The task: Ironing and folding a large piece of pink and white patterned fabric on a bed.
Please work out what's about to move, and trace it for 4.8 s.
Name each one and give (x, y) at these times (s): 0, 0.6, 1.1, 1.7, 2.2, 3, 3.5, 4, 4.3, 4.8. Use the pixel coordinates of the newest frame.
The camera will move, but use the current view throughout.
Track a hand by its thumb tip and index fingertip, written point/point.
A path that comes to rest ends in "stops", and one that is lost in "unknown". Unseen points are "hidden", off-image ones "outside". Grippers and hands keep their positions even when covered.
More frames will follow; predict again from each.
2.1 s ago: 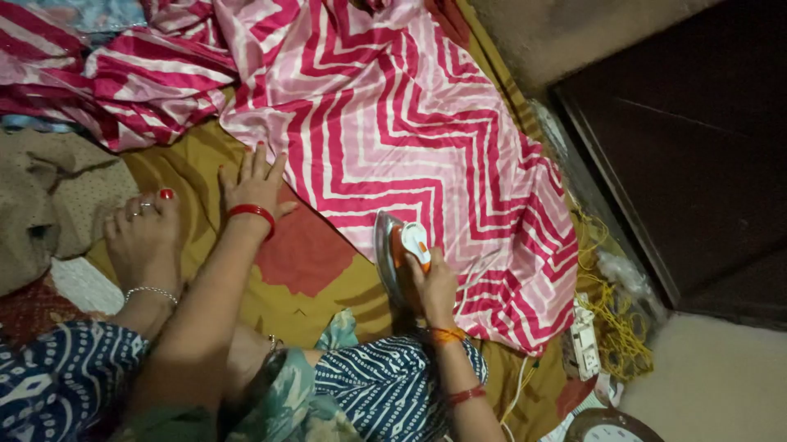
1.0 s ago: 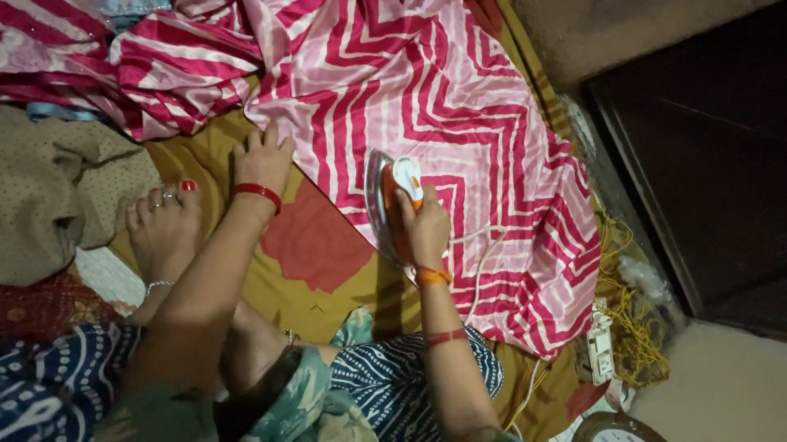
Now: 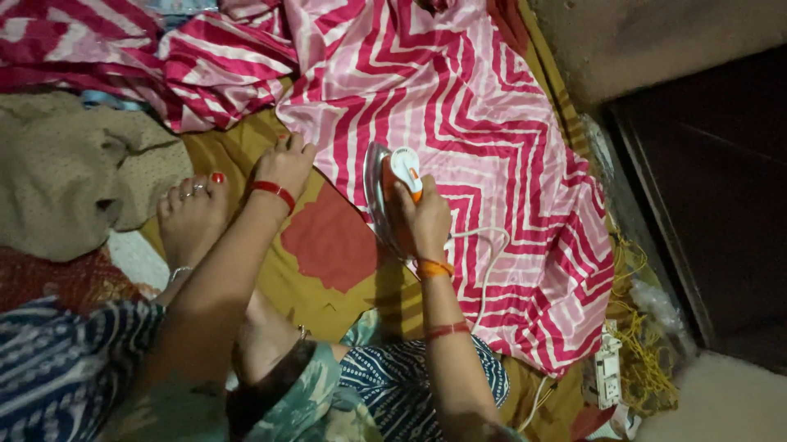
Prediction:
orange and white electric iron: (392, 200) (391, 236) (376, 205) (402, 226) (402, 238) (407, 226) (429, 227) (467, 235) (485, 243) (522, 212)
pink and white zigzag satin fabric: (424, 135) (420, 138) (434, 130) (437, 129) (445, 137) (440, 139) (438, 139) (448, 140) (455, 140) (447, 138)
left hand: (303, 162)/(303, 150) (321, 178)/(302, 150) (303, 173)/(294, 155) (372, 186)/(377, 180) (378, 170)/(365, 162) (311, 180)/(308, 181) (320, 180)/(317, 179) (321, 184)/(319, 180) (339, 181)/(332, 171) (388, 249)/(400, 213)
right hand: (397, 183)/(418, 189) (394, 235)/(413, 222) (375, 193)/(401, 189) (407, 210)/(426, 218) (406, 231)/(425, 234) (415, 216)/(432, 223) (437, 215)/(455, 222) (479, 221)/(495, 230) (496, 232)/(509, 243) (530, 208)/(548, 208)

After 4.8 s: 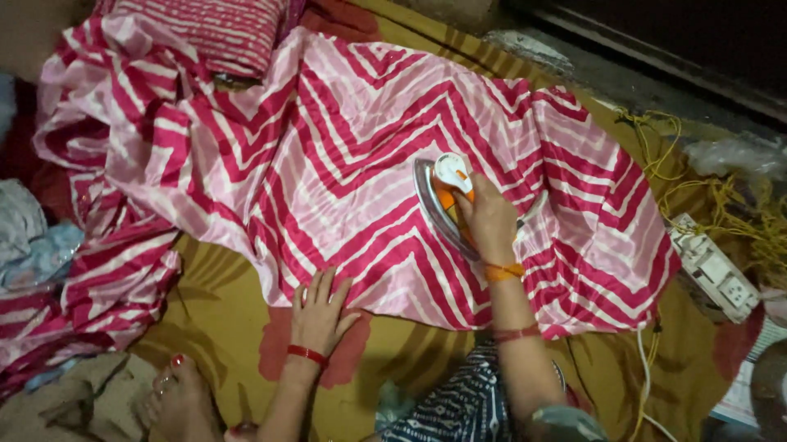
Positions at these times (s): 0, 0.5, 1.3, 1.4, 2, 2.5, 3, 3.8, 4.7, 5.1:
orange and white electric iron: (449, 203) (468, 215) (478, 214) (472, 216) (443, 229) (446, 231) (434, 224) (441, 211) (431, 205) (435, 187)
pink and white zigzag satin fabric: (344, 184) (352, 176) (329, 229) (334, 229) (313, 234) (322, 237) (327, 237) (340, 237) (335, 232) (348, 237)
left hand: (359, 314)/(349, 276) (332, 284)/(340, 270) (296, 317)/(282, 316) (266, 286)/(251, 276) (220, 286)/(222, 273) (252, 329)/(260, 297) (310, 173)/(298, 135) (387, 174)/(396, 145) (362, 202)/(372, 167) (356, 211)/(365, 177)
right hand: (454, 193)/(472, 180) (472, 211)/(473, 190) (476, 203)/(480, 190) (462, 204)/(472, 194) (443, 221)/(442, 206) (434, 225)/(442, 216) (431, 223)/(435, 207) (427, 227)/(436, 203) (434, 194)/(454, 202) (438, 167)/(459, 171)

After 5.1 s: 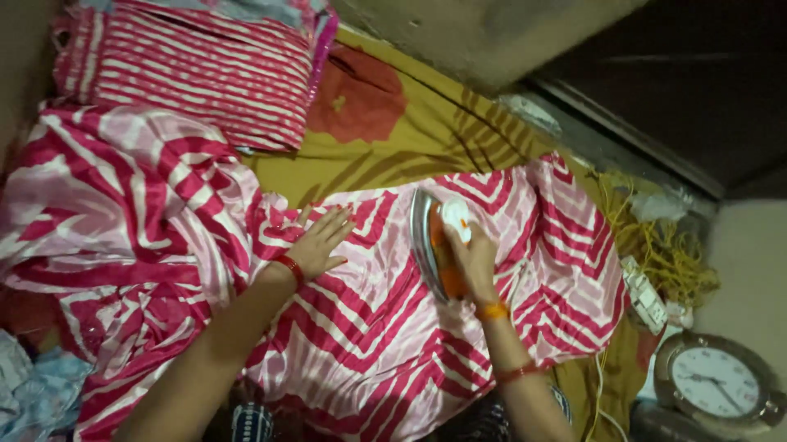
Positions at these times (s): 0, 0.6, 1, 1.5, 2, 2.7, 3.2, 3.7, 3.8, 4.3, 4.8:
orange and white electric iron: (441, 242) (430, 260) (421, 247) (409, 249) (395, 250) (368, 265) (359, 271) (357, 270) (360, 256) (381, 263) (411, 255)
pink and white zigzag satin fabric: (344, 289) (336, 302) (325, 304) (323, 313) (302, 322) (269, 331) (285, 322) stops
left hand: (346, 257)/(354, 220) (340, 256)/(351, 227) (335, 245)/(335, 200) (317, 209)/(322, 196) (332, 272)/(338, 230) (317, 272)/(314, 229) (316, 272)/(311, 227) (316, 271)/(310, 224) (315, 270)/(309, 223) (340, 266)/(341, 224) (345, 274)/(346, 229)
right hand: (448, 226)/(461, 226) (432, 247)/(446, 242) (422, 235)/(434, 229) (409, 238)/(425, 230) (396, 242)/(417, 231) (364, 268)/(385, 242) (356, 275)/(374, 245) (356, 274)/(377, 245) (357, 251)/(382, 236) (383, 249)/(407, 247) (414, 237)/(434, 238)

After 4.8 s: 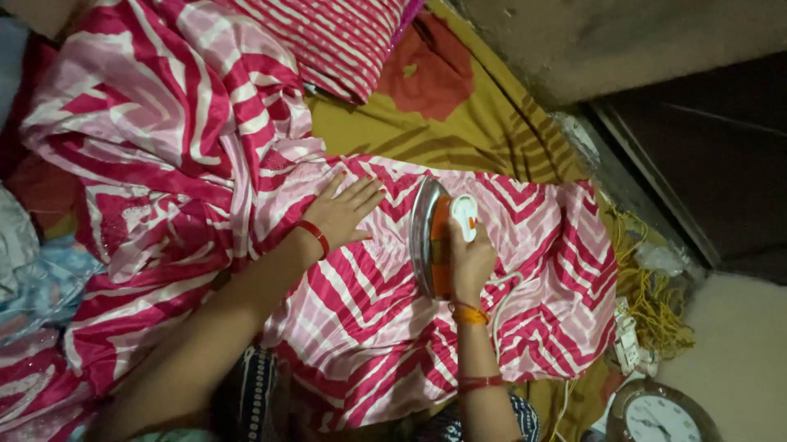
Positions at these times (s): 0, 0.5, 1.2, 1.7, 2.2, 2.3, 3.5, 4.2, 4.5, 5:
orange and white electric iron: (441, 236) (462, 239) (487, 227) (492, 232) (486, 244) (486, 236) (464, 228) (462, 219) (451, 235) (445, 224)
left hand: (368, 238)/(380, 193) (368, 237)/(381, 193) (367, 235)/(381, 191) (367, 235)/(381, 190) (365, 236)/(382, 193) (365, 235)/(382, 192) (355, 232)/(376, 191) (351, 229)/(372, 189) (353, 231)/(373, 190) (347, 233)/(369, 191)
right hand: (453, 219)/(467, 226) (473, 222)/(486, 226) (506, 205)/(513, 214) (510, 212)/(514, 223) (502, 224)/(511, 233) (503, 221)/(511, 228) (479, 208)/(488, 208) (475, 196)/(482, 203) (458, 219)/(474, 218) (455, 205)/(466, 205)

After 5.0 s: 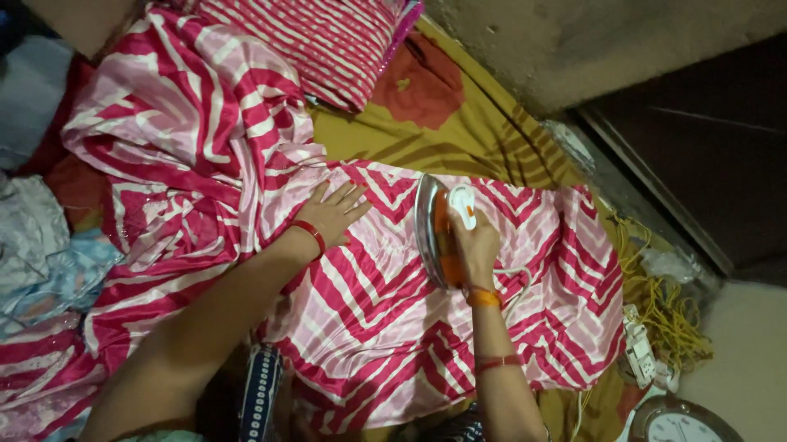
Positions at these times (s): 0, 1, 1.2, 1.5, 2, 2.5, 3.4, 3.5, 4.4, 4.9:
orange and white electric iron: (443, 230) (411, 235) (413, 218) (403, 229) (401, 221) (393, 210) (360, 211) (357, 222) (367, 229) (373, 208)
pink and white zigzag satin fabric: (344, 270) (344, 270) (344, 270) (332, 263) (336, 264) (333, 260) (329, 261) stops
left hand: (348, 242)/(369, 200) (335, 244)/(361, 200) (336, 219)/(354, 196) (323, 175)/(318, 155) (319, 171)/(322, 161) (308, 159)/(315, 147) (313, 189)/(314, 183) (314, 190)/(313, 181) (333, 212)/(321, 182) (310, 197)/(331, 175)
right hand: (452, 210)/(463, 211) (415, 221)/(436, 223) (417, 199)/(438, 207) (407, 217)/(430, 216) (403, 207)/(422, 206) (394, 194)/(417, 203) (358, 195)/(384, 196) (353, 211)/(382, 215) (370, 212)/(389, 222) (378, 186)/(397, 193)

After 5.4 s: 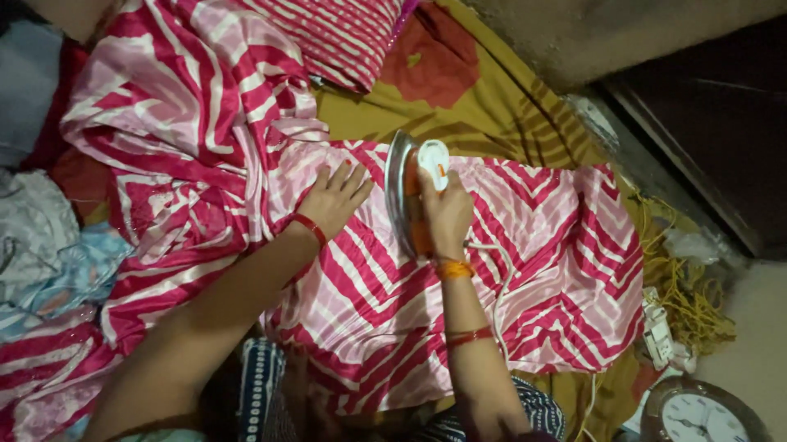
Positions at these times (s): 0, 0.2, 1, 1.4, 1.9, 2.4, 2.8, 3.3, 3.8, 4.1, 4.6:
orange and white electric iron: (414, 193) (430, 205) (461, 223) (469, 201) (483, 218) (482, 218) (491, 216) (510, 212) (521, 231) (533, 217) (512, 225)
left hand: (348, 202)/(368, 178) (351, 203)/(370, 179) (397, 221)/(405, 175) (405, 221)/(423, 183) (400, 226)/(421, 185) (405, 232)/(426, 189) (397, 233)/(418, 186) (389, 233)/(413, 189) (386, 233)/(410, 188) stops
right hand: (422, 170)/(441, 181) (440, 184)/(457, 189) (472, 208)/(485, 215) (483, 183)/(496, 194) (495, 203)/(511, 211) (492, 206)/(505, 216) (503, 201)/(518, 202) (527, 191)/(542, 194) (536, 214)/(546, 223) (552, 194)/(559, 206) (522, 212)/(534, 218)

